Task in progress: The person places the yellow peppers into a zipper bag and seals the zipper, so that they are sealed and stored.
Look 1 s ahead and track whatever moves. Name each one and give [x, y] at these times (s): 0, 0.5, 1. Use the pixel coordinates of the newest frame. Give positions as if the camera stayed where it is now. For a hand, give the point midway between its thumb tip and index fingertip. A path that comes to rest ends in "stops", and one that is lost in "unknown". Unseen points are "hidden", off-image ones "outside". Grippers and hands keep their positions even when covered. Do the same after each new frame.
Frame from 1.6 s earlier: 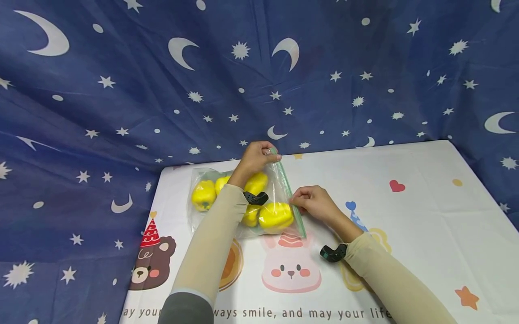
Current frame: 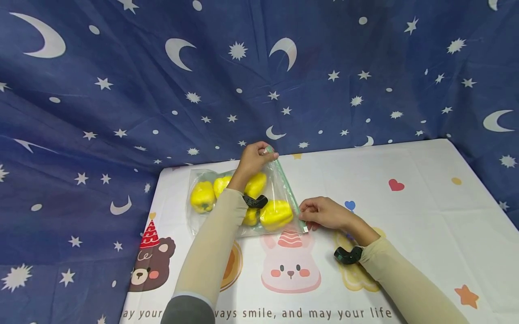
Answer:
left hand: [275, 154] [272, 147] [263, 170]
right hand: [299, 218] [287, 190] [296, 194]

